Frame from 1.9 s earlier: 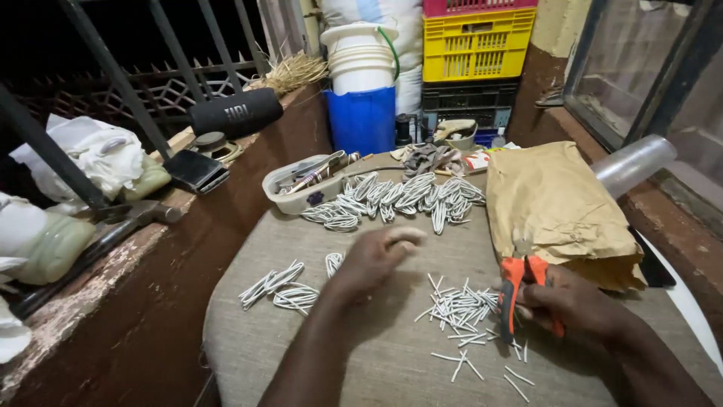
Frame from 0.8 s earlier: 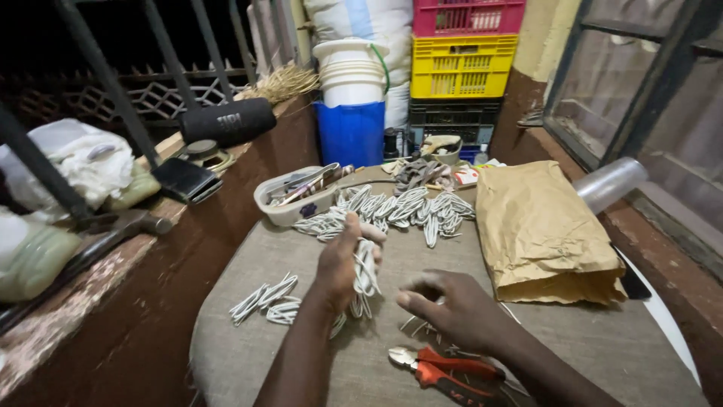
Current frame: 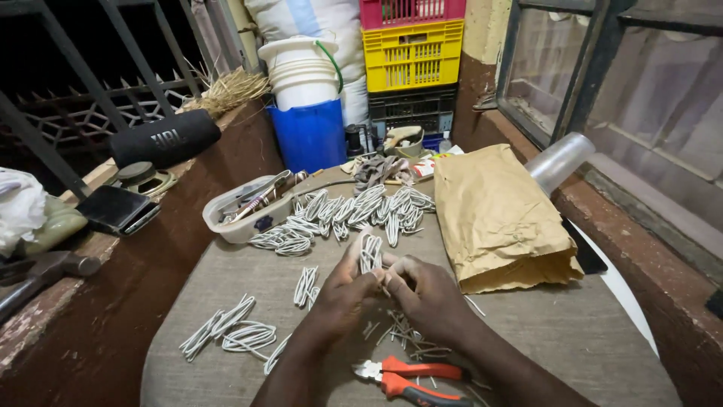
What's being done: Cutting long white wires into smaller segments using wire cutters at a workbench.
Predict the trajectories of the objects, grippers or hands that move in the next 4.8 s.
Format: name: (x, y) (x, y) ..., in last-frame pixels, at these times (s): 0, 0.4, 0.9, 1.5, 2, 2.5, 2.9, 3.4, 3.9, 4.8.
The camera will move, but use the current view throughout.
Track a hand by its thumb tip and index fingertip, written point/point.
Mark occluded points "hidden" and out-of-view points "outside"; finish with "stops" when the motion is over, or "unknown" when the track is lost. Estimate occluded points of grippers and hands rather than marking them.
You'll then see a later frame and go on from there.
coiled white wire: (371, 254) (370, 278) (357, 281) (358, 285) (381, 288) (383, 283) (391, 289) (375, 270) (391, 284) (387, 279)
left hand: (379, 270)/(365, 228) (351, 247)/(377, 236) (330, 243)/(369, 273) (334, 239)/(364, 274) (376, 256)/(380, 318) (372, 260)/(382, 295) (406, 281)/(404, 307) (388, 254)/(375, 295) (389, 252)/(389, 297) (377, 251)/(394, 288)
right hand: (383, 277)/(388, 293) (387, 283)/(389, 284) (371, 305)/(380, 310) (366, 311)/(371, 298) (384, 290)/(395, 283) (409, 254)/(403, 282) (397, 265)/(403, 284) (400, 263)/(397, 262) (385, 290)/(386, 276) (406, 265)/(387, 275)

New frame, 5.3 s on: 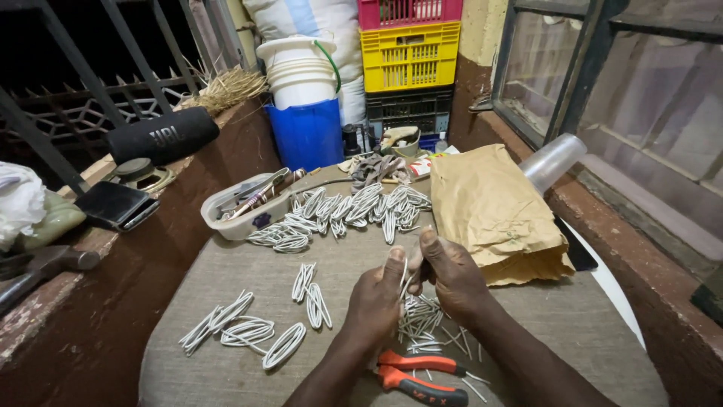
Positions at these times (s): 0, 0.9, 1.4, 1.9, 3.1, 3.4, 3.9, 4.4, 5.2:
coiled white wire: (403, 277) (377, 284) (428, 310) (427, 297) (362, 269) (261, 292) (392, 278) (404, 298) (421, 326)
left hand: (397, 246)/(414, 293) (356, 246)/(368, 253) (446, 340)/(420, 302) (446, 317)/(413, 293) (365, 272)/(346, 271) (282, 286)/(267, 296) (412, 277)/(389, 302) (426, 302)/(404, 316) (433, 292)/(438, 328)
right hand: (425, 234)/(410, 268) (423, 238)/(413, 265) (442, 225)/(425, 243) (474, 212)/(451, 217) (431, 212)/(418, 210) (324, 179)/(308, 183) (443, 187)/(429, 188) (491, 201)/(459, 254) (494, 201)/(468, 250)

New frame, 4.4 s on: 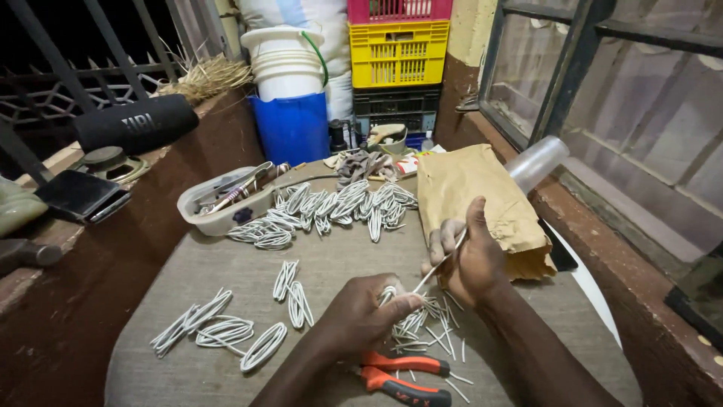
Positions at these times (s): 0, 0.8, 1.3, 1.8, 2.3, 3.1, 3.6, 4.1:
coiled white wire: (395, 295) (412, 324) (322, 272) (411, 317) (376, 268) (375, 277) (406, 289) (412, 297)
left hand: (418, 299)/(395, 314) (426, 289)/(430, 326) (290, 229)/(314, 245) (417, 349)/(417, 305) (397, 285)/(368, 262) (400, 274)/(363, 288) (424, 286)/(392, 289) (429, 293)/(400, 304)
right hand: (485, 199)/(451, 252) (488, 199)/(461, 247) (490, 208)/(449, 242) (534, 189)/(508, 230) (562, 192)/(527, 217) (509, 195)/(477, 217) (479, 211)/(450, 241) (478, 205)/(452, 248)

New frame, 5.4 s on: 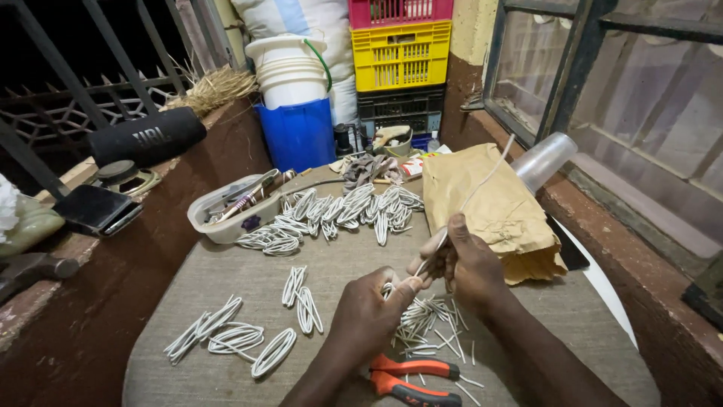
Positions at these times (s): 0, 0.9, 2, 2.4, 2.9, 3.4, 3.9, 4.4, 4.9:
coiled white wire: (395, 287) (340, 283) (386, 277) (386, 289) (361, 270) (406, 300) (329, 277) (410, 311) (415, 301)
left hand: (418, 280)/(406, 301) (324, 240)/(344, 274) (408, 287)/(378, 273) (417, 288)/(370, 284) (395, 269)/(344, 272) (412, 296)/(380, 324) (303, 240)/(328, 253) (423, 338)/(412, 299) (426, 317)/(396, 303)
right hand: (458, 216)/(423, 253) (450, 211)/(447, 222) (522, 196)/(509, 194) (506, 198)/(492, 197) (498, 210)/(491, 208) (506, 195)/(495, 189) (432, 228)/(419, 233) (471, 207)/(453, 206) (493, 206)/(475, 204)

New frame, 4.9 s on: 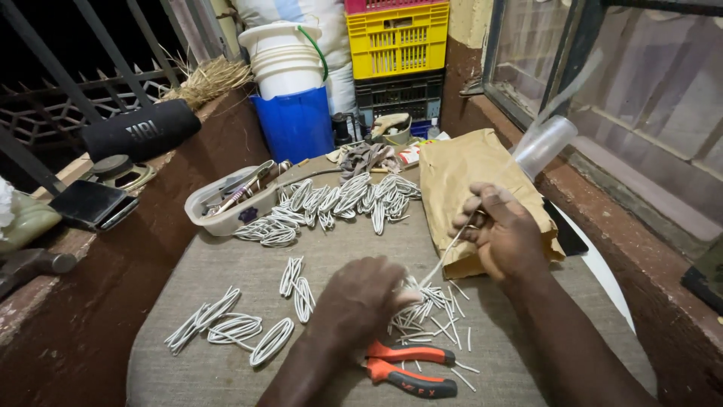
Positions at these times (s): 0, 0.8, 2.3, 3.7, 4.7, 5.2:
coiled white wire: (411, 288) (384, 259) (413, 271) (425, 279) (470, 322) (480, 325)
left hand: (421, 303)/(392, 291) (394, 271)/(375, 255) (415, 275)/(392, 285) (420, 299)/(423, 304) (460, 332)/(484, 302) (476, 338)/(488, 307)
right hand: (489, 192)/(471, 190) (511, 188)/(498, 188) (481, 191)/(472, 190) (507, 179)/(472, 208) (606, 165)/(563, 186) (636, 159)/(589, 196)

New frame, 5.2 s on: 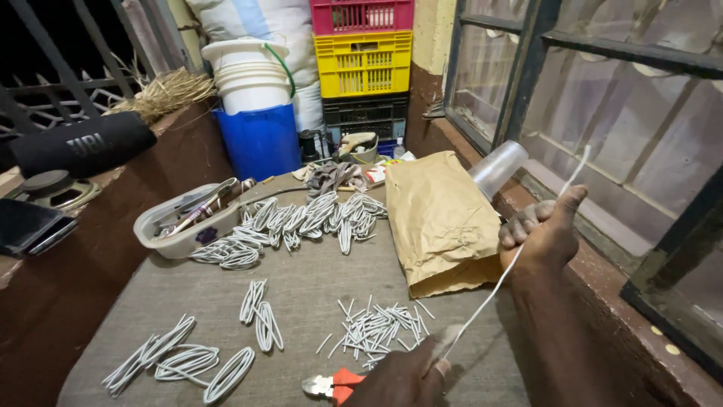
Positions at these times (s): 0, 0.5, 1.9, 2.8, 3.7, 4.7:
coiled white wire: (450, 348) (448, 337) (325, 305) (410, 339) (346, 295) (240, 289)
left hand: (447, 363)/(457, 330) (450, 360)/(454, 326) (296, 258)/(316, 288) (416, 360)/(392, 339) (373, 297)/(328, 304) (224, 256)/(197, 287)
right hand: (583, 187)/(544, 220) (560, 186)/(523, 221) (409, 233)/(395, 233) (435, 222)/(415, 219) (459, 214)/(426, 238) (518, 200)/(491, 214)

